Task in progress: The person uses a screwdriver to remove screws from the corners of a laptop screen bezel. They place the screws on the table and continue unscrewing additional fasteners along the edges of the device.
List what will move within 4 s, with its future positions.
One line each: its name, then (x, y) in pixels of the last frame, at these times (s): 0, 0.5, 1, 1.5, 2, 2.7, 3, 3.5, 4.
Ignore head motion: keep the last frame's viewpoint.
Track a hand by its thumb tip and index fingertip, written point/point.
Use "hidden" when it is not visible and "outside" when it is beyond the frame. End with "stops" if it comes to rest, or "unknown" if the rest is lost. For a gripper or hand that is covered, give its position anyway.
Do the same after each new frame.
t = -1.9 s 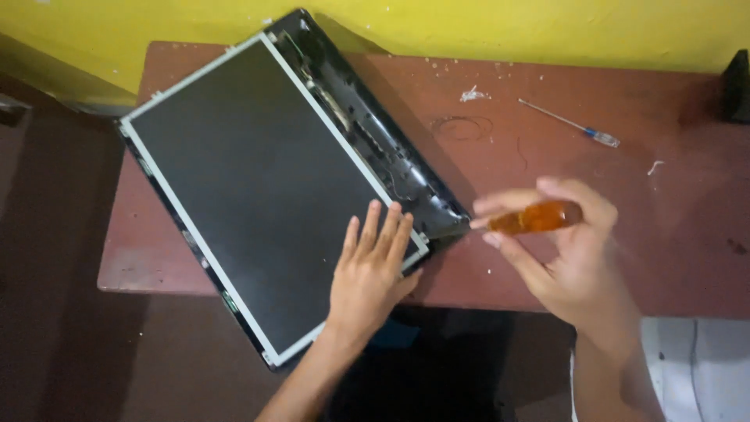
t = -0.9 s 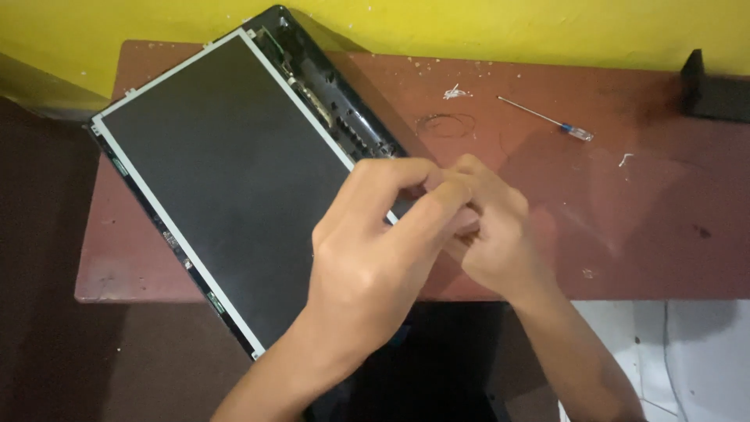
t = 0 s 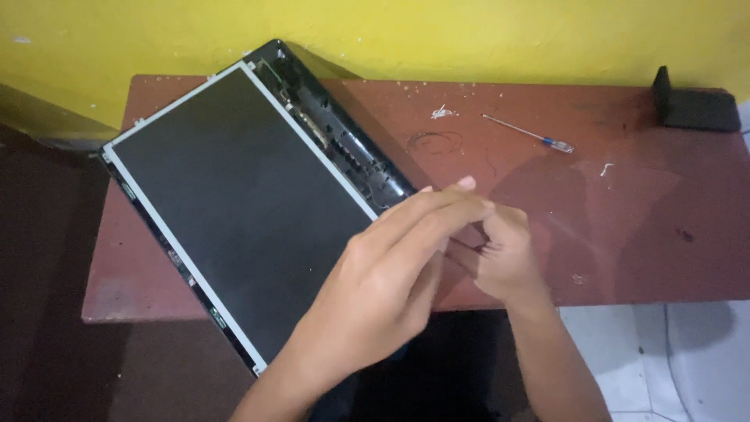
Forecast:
left hand: (432, 239)/(480, 211) (427, 236)/(484, 221) (444, 233)/(487, 232) (468, 243)/(483, 233) (461, 238)/(482, 231) (465, 238)/(489, 233) (455, 238)/(495, 234) (466, 219)/(476, 203) (499, 214)/(507, 210)
right hand: (434, 235)/(444, 207) (436, 232)/(450, 237) (454, 246)/(438, 226) (432, 235)/(431, 230) (441, 232)/(434, 213) (438, 232)/(436, 206) (469, 238)/(449, 206) (436, 224)/(442, 202) (464, 240)/(457, 241)

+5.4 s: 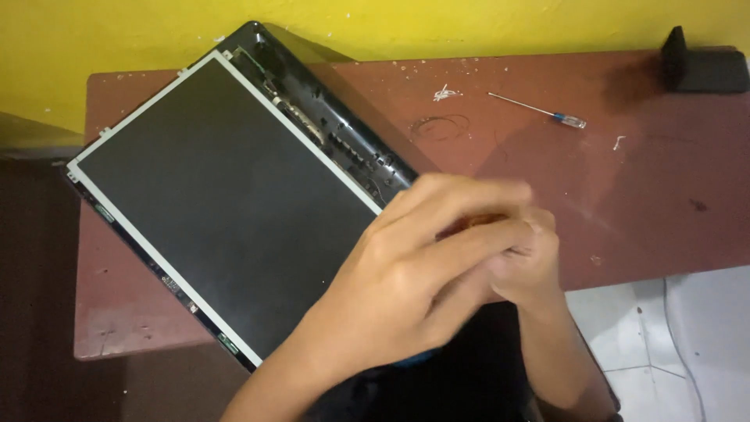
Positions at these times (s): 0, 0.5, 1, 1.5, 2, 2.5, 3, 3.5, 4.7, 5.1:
orange-handled screwdriver: (476, 222) (469, 222) (462, 223) (455, 224) (464, 227) (458, 233) hidden hidden outside outside
left hand: (493, 243)/(528, 232) (451, 248)/(526, 237) (483, 221)/(516, 221) (497, 204)/(514, 202) (498, 220)/(501, 215) (479, 221)/(486, 229) (469, 236)/(502, 226) (464, 229)/(509, 223) (441, 229)/(425, 198) (412, 236)/(405, 206)
right hand: (461, 238)/(472, 237) (469, 245)/(500, 260) (472, 245)/(471, 253) (460, 234)/(465, 229) (473, 243)/(483, 212) (465, 233)/(475, 199) (466, 233)/(469, 224) (457, 235)/(489, 253) outside outside

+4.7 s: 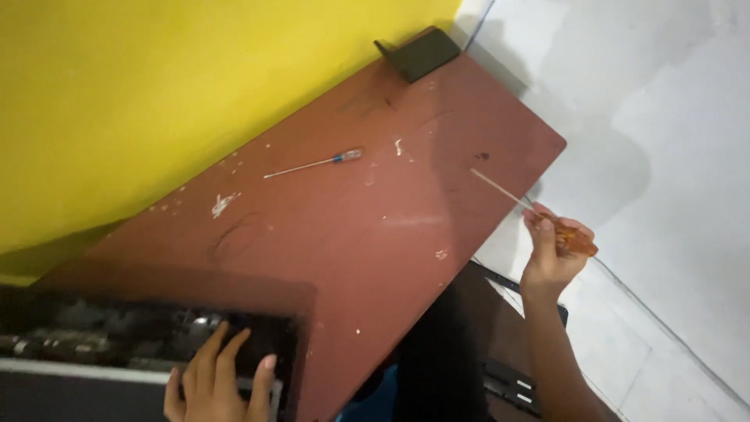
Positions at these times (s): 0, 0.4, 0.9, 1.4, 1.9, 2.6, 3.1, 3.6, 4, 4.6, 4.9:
orange-handled screwdriver: (541, 218) (550, 206) (551, 205) (553, 207) (550, 199) (542, 193) (567, 202) (588, 209) (576, 208) (567, 209) (565, 207)
left hand: (271, 354)/(241, 332) (270, 358)/(246, 334) (271, 358)/(245, 337) (279, 351)/(253, 331) (279, 353)/(254, 334) (280, 352)/(249, 330) (442, 195)/(440, 183) (511, 159)/(510, 148) (502, 150)/(502, 147) (474, 158)/(476, 151) (491, 160)/(491, 135)
right hand: (545, 222)/(562, 223) (553, 207)/(568, 209) (552, 206)/(564, 207) (556, 210)/(571, 211) (554, 200)/(569, 202) (547, 192)/(559, 196) (582, 208)/(592, 210) (604, 217)/(611, 216) (592, 215)/(598, 212) (580, 216)/(587, 212) (581, 214)/(586, 210)

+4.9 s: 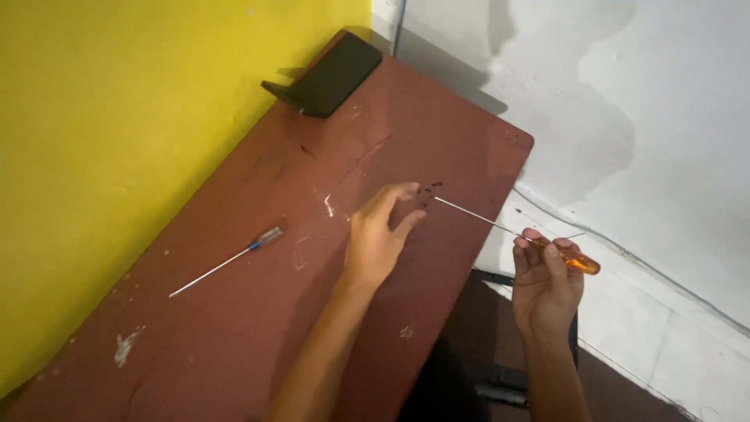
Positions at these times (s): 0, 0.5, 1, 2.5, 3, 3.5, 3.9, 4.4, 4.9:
orange-handled screwdriver: (533, 241) (498, 260) (402, 362) outside outside outside outside outside outside
left hand: (426, 214)/(418, 186) (363, 255)/(358, 253) outside outside outside outside outside outside outside
right hand: (553, 250)/(558, 243) (516, 261)/(529, 263) (413, 341)/(396, 335) outside outside outside outside outside outside

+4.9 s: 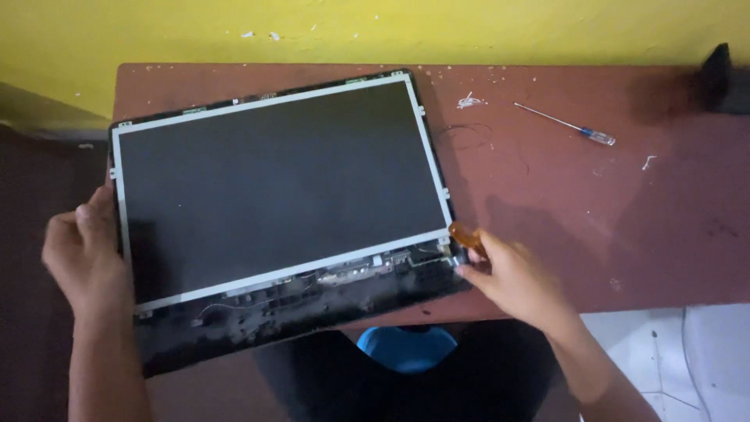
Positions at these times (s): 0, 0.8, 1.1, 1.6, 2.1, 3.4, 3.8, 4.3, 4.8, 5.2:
orange-handled screwdriver: (466, 239) (465, 238) (460, 244) (504, 222) (619, 227) (631, 242) (632, 253) (607, 258) (574, 233) (568, 228)
small black screw: hidden hidden hidden hidden hidden (456, 259) (453, 260) (454, 262) (448, 251) (444, 243)
left hand: (83, 203)/(97, 218) (342, 239)/(340, 236) (366, 239)/(362, 240) (429, 219)/(439, 213) (431, 225)/(440, 226) (454, 256)/(437, 250) (451, 256)/(433, 252) (457, 258)/(454, 256) (449, 246)/(455, 237) (443, 248)/(454, 233)
right hand: (461, 269)/(480, 265) (450, 255)/(467, 232) (447, 255)/(473, 241) (478, 234)/(495, 220) (569, 236)/(598, 235) (641, 242)/(653, 230) (627, 256)/(651, 245) (579, 251)/(707, 234) (537, 232)/(644, 217) (528, 231)/(627, 208)

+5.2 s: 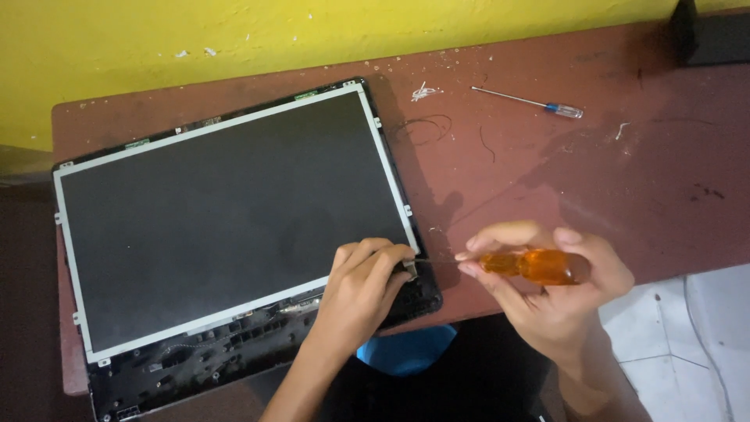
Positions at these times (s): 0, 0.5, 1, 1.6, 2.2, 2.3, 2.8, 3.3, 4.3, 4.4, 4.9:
orange-handled screwdriver: (504, 263) (496, 266) (495, 260) (489, 267) (464, 260) (456, 270) (433, 262) (445, 255) (451, 259) (452, 260) (464, 254)
small black screw: (407, 263) (407, 263) (408, 264) (408, 264) (396, 263) stops
left hand: (403, 271)/(408, 256) (401, 263)/(410, 265) (383, 262)/(383, 241) (366, 264)/(386, 249) (363, 260)/(383, 245) stops
right hand: (470, 261)/(555, 245) (459, 266)/(544, 244) (462, 266)/(536, 237) (466, 277)/(461, 257) (456, 277)/(493, 230) (439, 285)/(477, 241) (427, 275)/(448, 240) (427, 274)/(458, 231) (433, 271)/(471, 234) (437, 265)/(469, 229) (434, 255)/(494, 221)

